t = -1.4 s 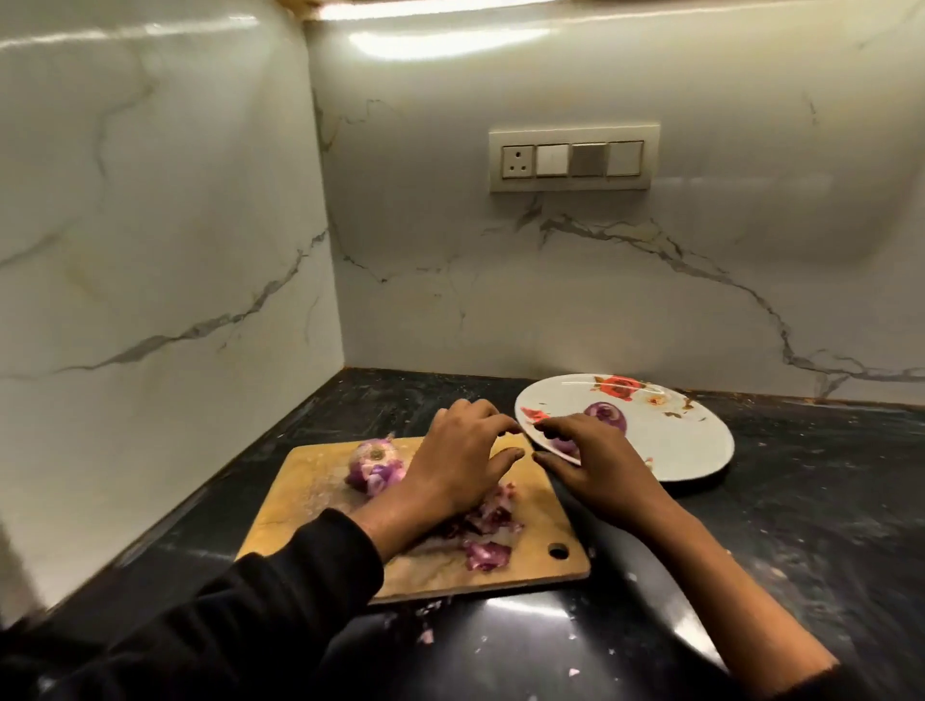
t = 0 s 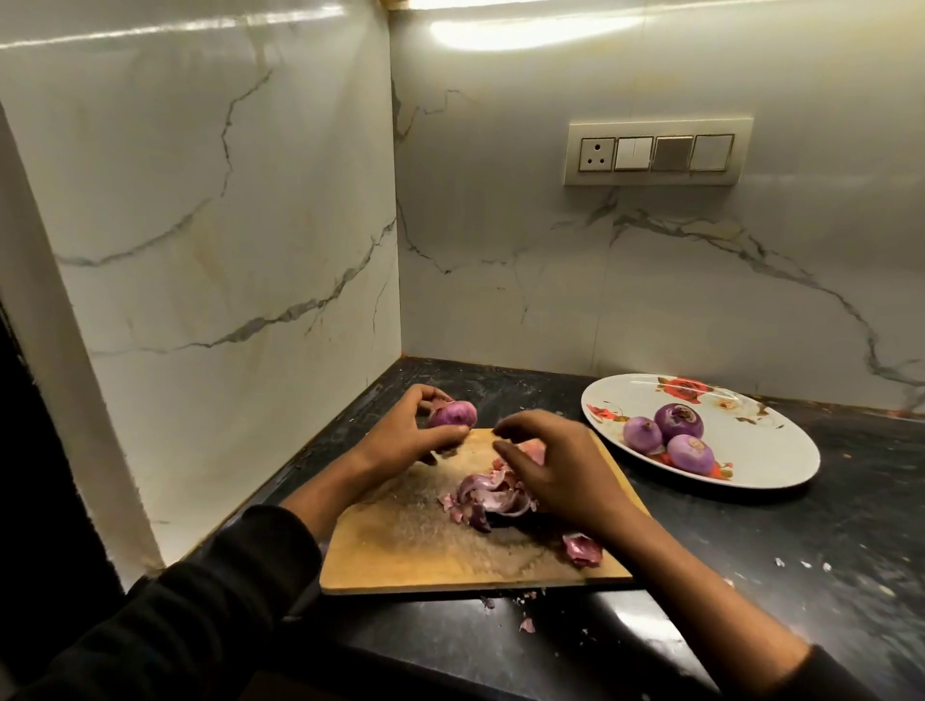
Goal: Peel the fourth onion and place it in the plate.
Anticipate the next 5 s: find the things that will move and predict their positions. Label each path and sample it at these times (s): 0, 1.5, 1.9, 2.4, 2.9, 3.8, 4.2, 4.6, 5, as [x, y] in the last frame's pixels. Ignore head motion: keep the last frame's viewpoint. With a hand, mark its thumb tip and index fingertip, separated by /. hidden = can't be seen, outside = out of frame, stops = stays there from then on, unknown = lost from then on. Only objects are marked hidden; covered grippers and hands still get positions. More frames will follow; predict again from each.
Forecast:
red onion: [452, 421] [500, 424] [498, 430] [493, 420] [501, 428] [506, 438] [506, 434] [505, 425] [517, 412]
left hand: [468, 431]/[453, 403] [504, 372]/[508, 409] [506, 380]/[521, 423] [484, 377]/[504, 405] [492, 384]/[519, 420] [508, 389]/[514, 422] [507, 386]/[511, 418] [506, 394]/[509, 409] [516, 414]/[516, 400]
right hand: [496, 445]/[495, 417] [509, 414]/[519, 419] [510, 404]/[517, 430] [516, 437]/[518, 437] [515, 426]/[513, 397] [524, 424]/[520, 411] [529, 413]/[528, 402] [516, 421]/[520, 388] [517, 427]/[527, 378]

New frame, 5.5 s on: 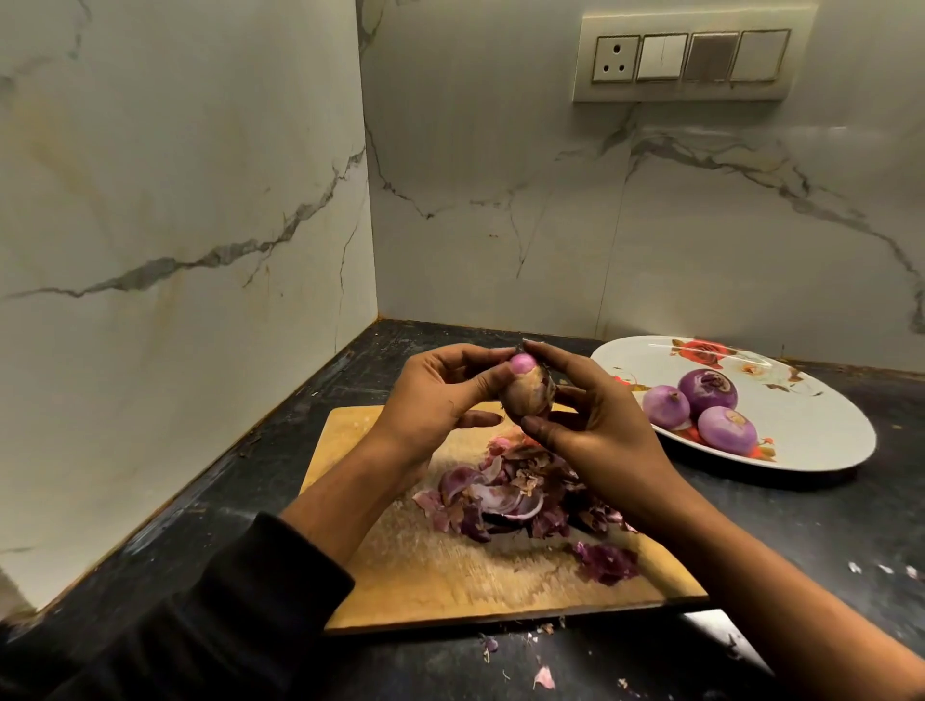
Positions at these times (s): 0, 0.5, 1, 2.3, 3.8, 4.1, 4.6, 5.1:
left hand: [511, 371]/[517, 354] [498, 371]/[500, 356] [515, 370]/[511, 372] [502, 367]/[506, 355] [492, 363]/[499, 360] [489, 360]/[478, 414] [536, 399]/[534, 343] [540, 409]/[532, 353]
right hand: [518, 426]/[524, 343] [534, 395]/[530, 338] [549, 380]/[537, 344] [546, 373]/[534, 351] [539, 376]/[534, 338] [545, 375]/[536, 337] [539, 382]/[541, 332] [551, 373]/[548, 338]

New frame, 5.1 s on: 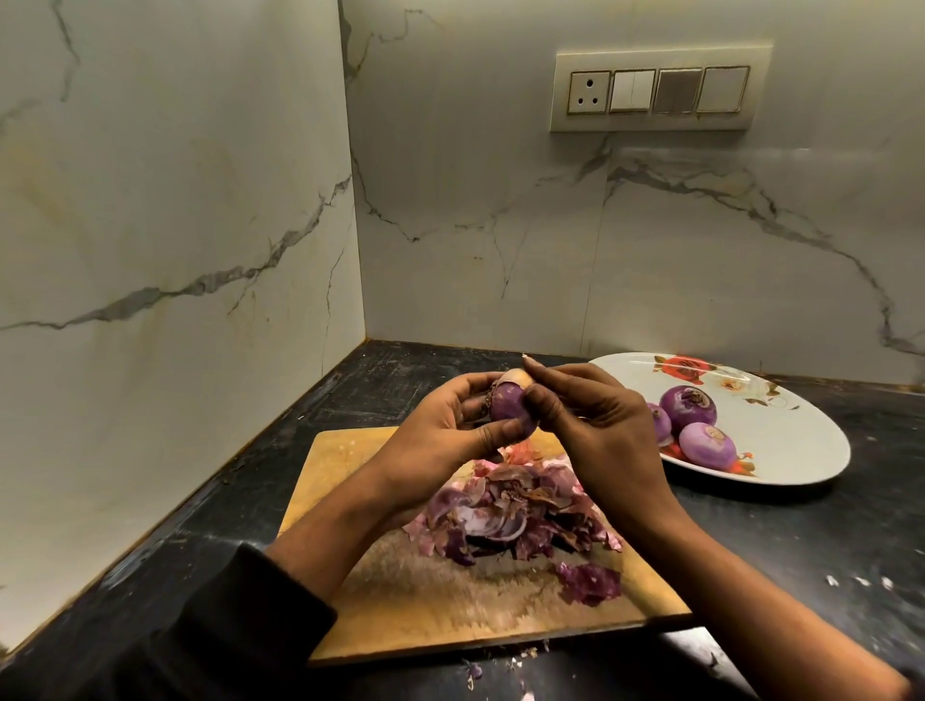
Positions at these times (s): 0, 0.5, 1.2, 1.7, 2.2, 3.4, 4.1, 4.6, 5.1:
red onion: [513, 400] [516, 411] [515, 409] [489, 400] [481, 402] [476, 402] [489, 414] [492, 415] [497, 420]
left hand: [520, 432]/[513, 376] [526, 436]/[520, 383] [502, 401]/[517, 384] [466, 378]/[501, 379] [483, 378]/[496, 381] [467, 378]/[490, 383] [480, 388]/[503, 395] [488, 387]/[500, 399] [493, 395]/[499, 401]
right hand: [531, 396]/[528, 361] [543, 388]/[537, 375] [563, 372]/[552, 374] [550, 396]/[545, 393] [537, 383]/[535, 404] [523, 420]/[519, 412] [515, 408]/[513, 380] [522, 405]/[518, 390] [526, 404]/[525, 386]

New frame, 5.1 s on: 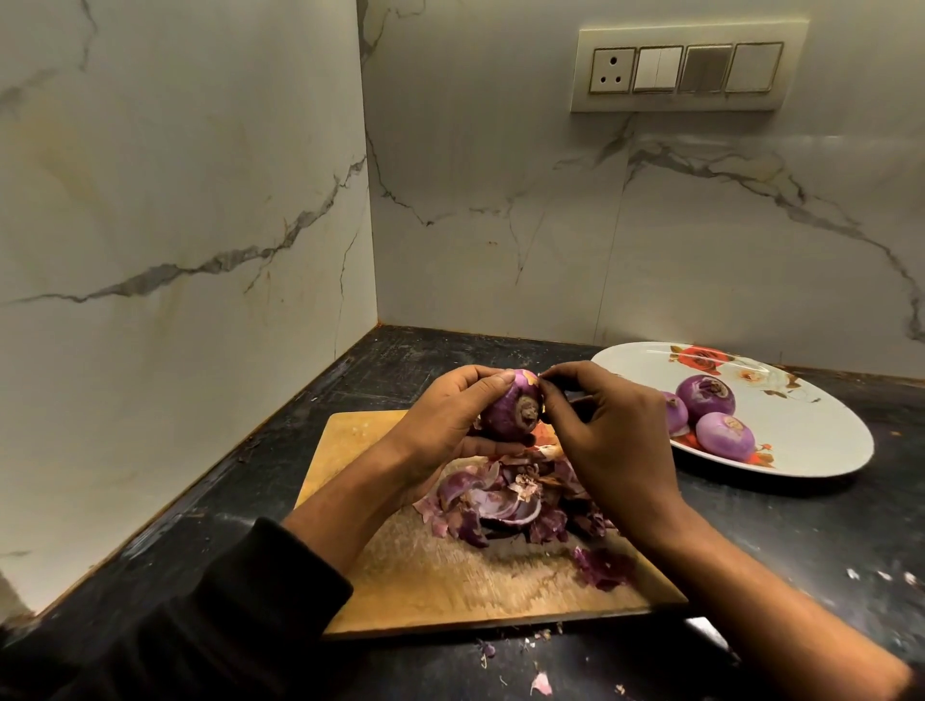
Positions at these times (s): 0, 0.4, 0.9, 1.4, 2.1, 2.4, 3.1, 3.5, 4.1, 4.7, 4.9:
red onion: [512, 405] [509, 408] [509, 404] [515, 405] [498, 401] stops
left hand: [508, 379]/[514, 386] [509, 381]/[515, 384] [506, 373]/[512, 385] [505, 376]/[515, 381] [493, 353]/[509, 377] [494, 357]/[507, 375] [497, 360]/[511, 380] [492, 357]/[509, 381] [490, 355]/[503, 378] [485, 352]/[496, 384] [482, 348]/[501, 381]
right hand: [542, 389]/[541, 371] [530, 389]/[534, 363] [530, 389]/[532, 367] [547, 381]/[549, 375] [524, 396]/[525, 367] [522, 401]/[531, 382] [521, 408]/[527, 395] [524, 406]/[527, 397] [509, 408]/[526, 384] [505, 422]/[520, 400] [492, 435]/[519, 394]

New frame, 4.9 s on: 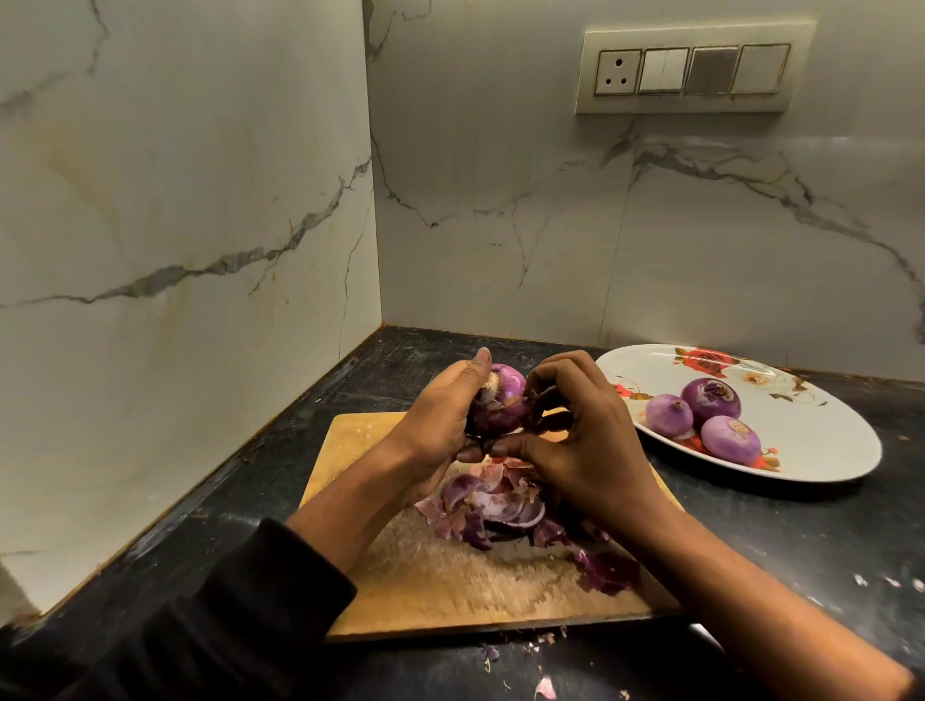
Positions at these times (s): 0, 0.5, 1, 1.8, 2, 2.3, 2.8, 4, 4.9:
left hand: [486, 349]/[505, 383] [488, 351]/[508, 384] [476, 348]/[502, 383] [511, 367]/[509, 363] [510, 366]/[506, 364] [509, 364]/[502, 366] [493, 345]/[507, 377] [486, 347]/[503, 372] [508, 358]/[527, 390]
right hand: [496, 437]/[523, 396] [500, 435]/[518, 408] [508, 419]/[514, 400] [505, 407]/[527, 402] [509, 412]/[519, 398] [519, 420]/[516, 408] [520, 419]/[508, 395] [538, 410]/[520, 410] [514, 420]/[524, 395]

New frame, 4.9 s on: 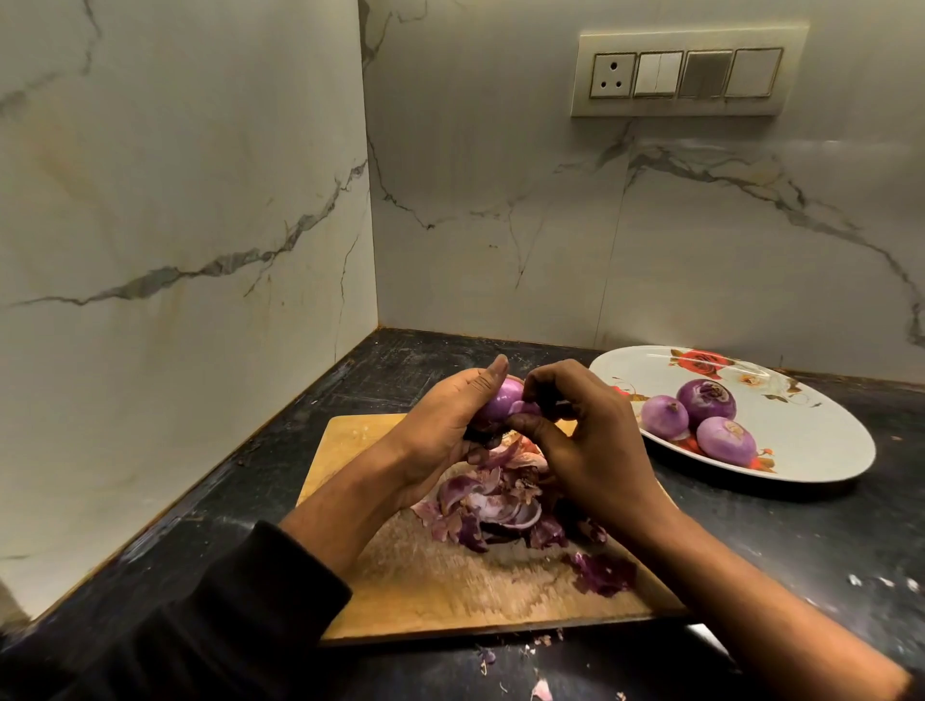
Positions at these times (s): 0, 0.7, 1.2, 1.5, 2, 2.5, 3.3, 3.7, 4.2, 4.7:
red onion: [499, 405] [496, 399] [495, 395] [494, 395] [479, 391] [500, 394] [496, 390] [495, 391] [493, 399] [487, 401]
left hand: [504, 360]/[523, 392] [492, 352]/[519, 376] [498, 356]/[516, 380] [494, 351]/[511, 379] [473, 363]/[501, 385] [492, 370]/[518, 368] [497, 360]/[517, 375] [490, 353]/[516, 376] [493, 349]/[516, 380] [487, 345]/[483, 366]
right hand: [510, 422]/[520, 396] [502, 417]/[508, 402] [505, 419]/[512, 402] [505, 418]/[513, 395] [502, 429]/[500, 413] [522, 397]/[527, 368] [542, 396]/[530, 374] [511, 410]/[520, 396] [522, 404]/[516, 414] [512, 417]/[520, 419]

